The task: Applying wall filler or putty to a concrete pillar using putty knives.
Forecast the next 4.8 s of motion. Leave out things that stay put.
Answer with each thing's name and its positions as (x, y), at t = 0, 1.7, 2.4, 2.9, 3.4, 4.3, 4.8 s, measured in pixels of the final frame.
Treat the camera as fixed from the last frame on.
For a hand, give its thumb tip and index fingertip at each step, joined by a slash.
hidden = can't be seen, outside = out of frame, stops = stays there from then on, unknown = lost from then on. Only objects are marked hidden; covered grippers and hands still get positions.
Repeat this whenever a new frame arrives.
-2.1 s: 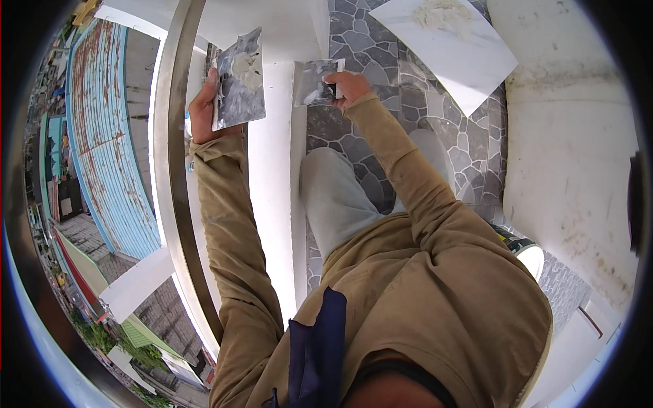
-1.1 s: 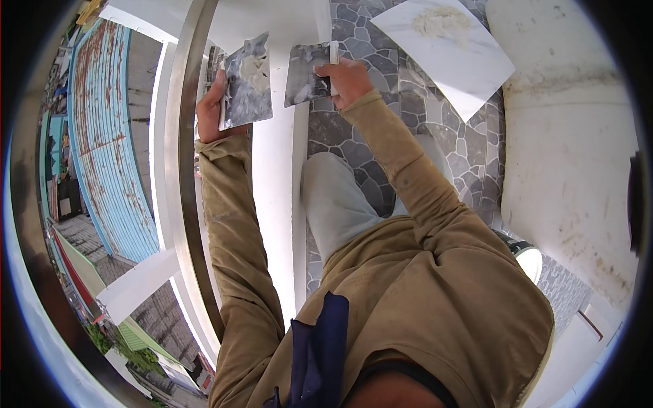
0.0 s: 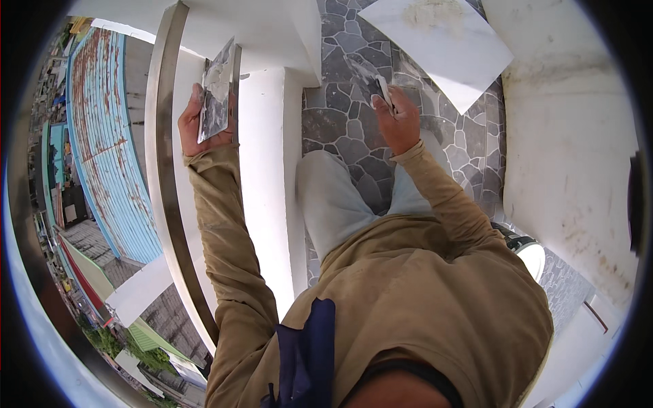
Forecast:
metal putty knife with white grip: (368, 83) (333, 73) (336, 85) (334, 79) (333, 50) (329, 62) (335, 28)
right hand: (374, 102)/(372, 95) (332, 65)/(336, 68) (334, 78)/(339, 79) (333, 72)/(338, 75) (335, 39)/(339, 42) (331, 52)/(335, 54) (342, 20)/(343, 21)

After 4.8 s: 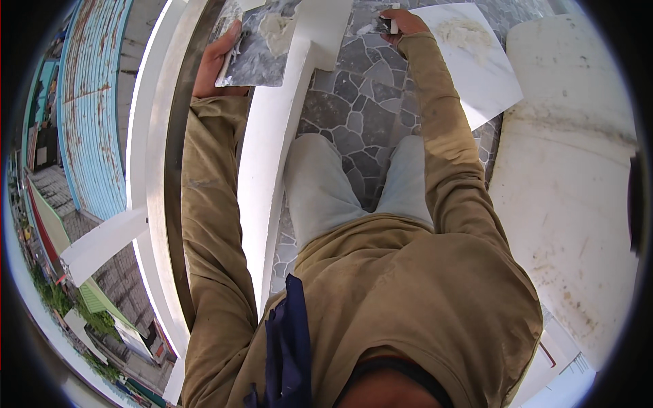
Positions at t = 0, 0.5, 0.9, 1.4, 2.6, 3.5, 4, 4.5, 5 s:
metal putty knife with white grip: (374, 19) (360, 51) (369, 22) (368, 41) (347, 108) (326, 85) (324, 82) (326, 89) (323, 83)
left hand: (235, 25)/(259, 22) (237, 23)/(260, 19) (236, 22)/(261, 17) (241, 18)/(266, 16) (237, 30)/(259, 28) (251, 31)/(276, 14) (251, 28)/(275, 24) (245, 28)/(268, 28) (243, 28)/(265, 26)
right hand: (384, 14)/(384, 16) (364, 43)/(366, 45) (375, 11)/(376, 12) (376, 34)/(377, 36) (355, 106)/(353, 103) (331, 82)/(331, 84) (328, 79)/(328, 80) (331, 85)/(330, 88) (328, 80)/(329, 82)

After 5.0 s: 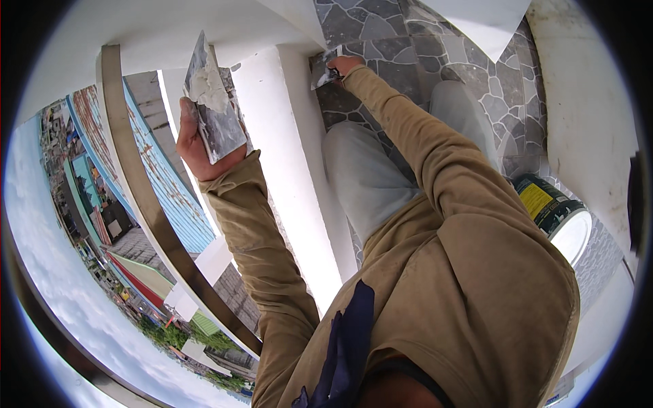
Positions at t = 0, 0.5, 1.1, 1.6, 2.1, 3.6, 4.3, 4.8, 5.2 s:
metal putty knife with a lump of filler: (213, 103) (215, 103) (217, 98) (218, 98) (219, 97) (219, 95) (221, 92) (222, 90) (230, 84)
metal putty knife with white grip: (325, 67) (324, 71) (332, 64) (323, 61) (327, 65) (313, 60) (303, 55) (295, 57) (304, 43)
left hand: (185, 103)/(203, 84) (184, 104)/(205, 81) (185, 100)/(206, 73) (183, 104)/(202, 78) (185, 101)/(203, 78) (189, 97)/(201, 79) (187, 96)/(204, 76) (188, 96)/(202, 73) (194, 88)/(215, 69)
right hand: (328, 62)/(331, 64) (326, 71)/(328, 72) (335, 62)/(336, 61) (323, 59)/(324, 56) (330, 62)/(330, 60) (314, 57)/(315, 55) (305, 53)/(304, 50) (296, 56)/(293, 51) (323, 64)/(316, 47)

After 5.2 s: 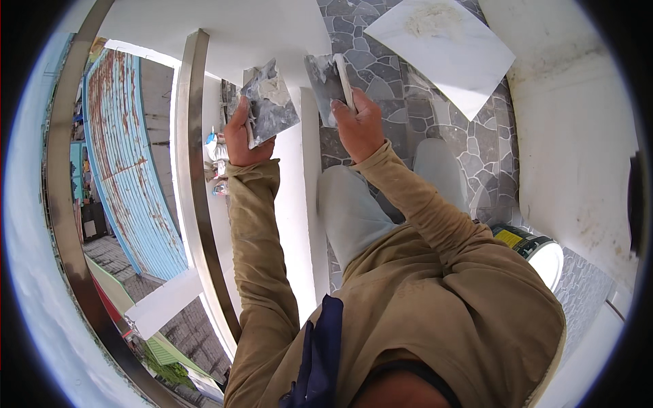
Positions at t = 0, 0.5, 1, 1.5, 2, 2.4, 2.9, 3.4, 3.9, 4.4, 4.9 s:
metal putty knife with a lump of filler: (268, 103) (305, 117) (259, 112) (261, 118) (262, 117) (261, 119) (258, 114) (258, 109) (256, 114) (258, 110) (257, 107)
metal putty knife with white grip: (329, 87) (350, 103) (370, 99) (349, 99) (349, 96) (345, 90) (356, 67) (349, 94) (343, 91) (347, 65) (346, 87)
left hand: (242, 96)/(261, 88) (285, 100)/(305, 97) (233, 102)/(253, 90) (230, 103)/(251, 90) (234, 100)/(254, 88) (230, 104)/(249, 92) (233, 100)/(252, 92) stops
right hand: (339, 105)/(336, 92) (378, 128)/(354, 108) (373, 100)/(373, 99) (350, 97)/(351, 96) (348, 95)/(350, 95) (345, 85)/(347, 87) (356, 63)/(358, 65) (348, 94)/(351, 94) (343, 88)/(344, 89) (346, 59)/(348, 63) (345, 84)/(349, 86)

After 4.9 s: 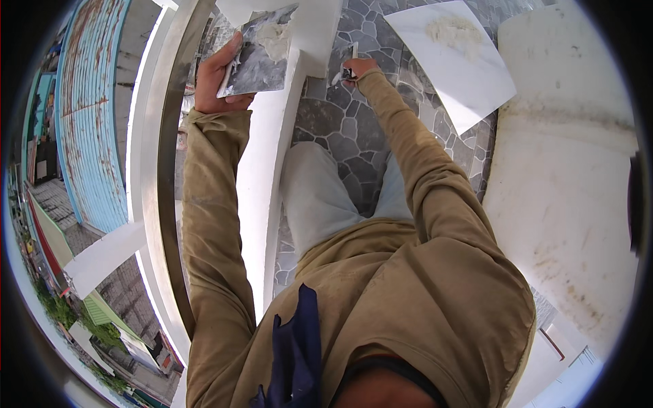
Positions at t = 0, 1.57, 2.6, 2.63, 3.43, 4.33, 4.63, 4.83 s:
metal putty knife with a lump of filler: (258, 54) (261, 52) (357, 176) (348, 176) (399, 253) (346, 259) (361, 250) (371, 250)
metal putty knife with white grip: (343, 65) (353, 35) (407, 183) (405, 183) (446, 245) (444, 262) (417, 305) (431, 301)
left hand: (234, 37)/(264, 37) (237, 33)/(262, 42) (330, 174)/(359, 168) (322, 175)/(347, 161) (379, 259)/(406, 254) (320, 250)/(356, 230) (351, 252)/(362, 218) (357, 236)/(369, 219)
right hand: (343, 62)/(346, 65) (355, 28)/(354, 32) (419, 190)/(421, 172) (421, 191)/(423, 173) (453, 266)/(457, 220) (461, 272)/(457, 265) (448, 306)/(425, 315) (452, 305)/(426, 311)

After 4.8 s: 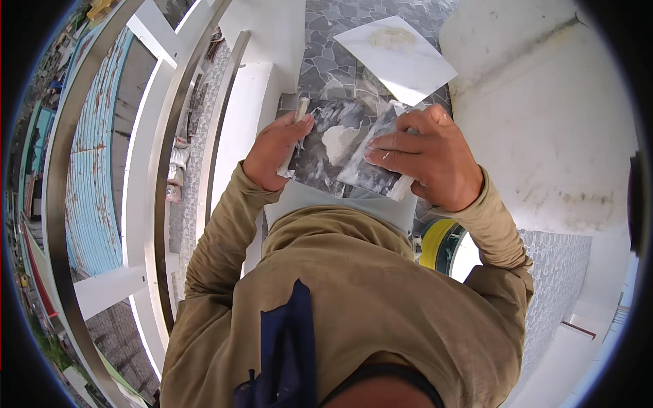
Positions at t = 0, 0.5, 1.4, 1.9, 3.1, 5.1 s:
metal putty knife with a lump of filler: (324, 145) (318, 140) (302, 131) (306, 130) (301, 132) (336, 125)
metal putty knife with white grip: (380, 152) (371, 136) (373, 133) (367, 131) (359, 111) (385, 119)
left hand: (306, 121)/(318, 121) (297, 115)/(313, 111) (285, 135)/(290, 106) (287, 96)/(304, 96) (276, 102)/(292, 101) (314, 113)/(337, 103)
right hand: (409, 166)/(374, 153) (411, 148)/(373, 134) (412, 146)/(375, 129) (403, 142)/(367, 129) (393, 117)/(357, 112) (395, 125)/(388, 100)

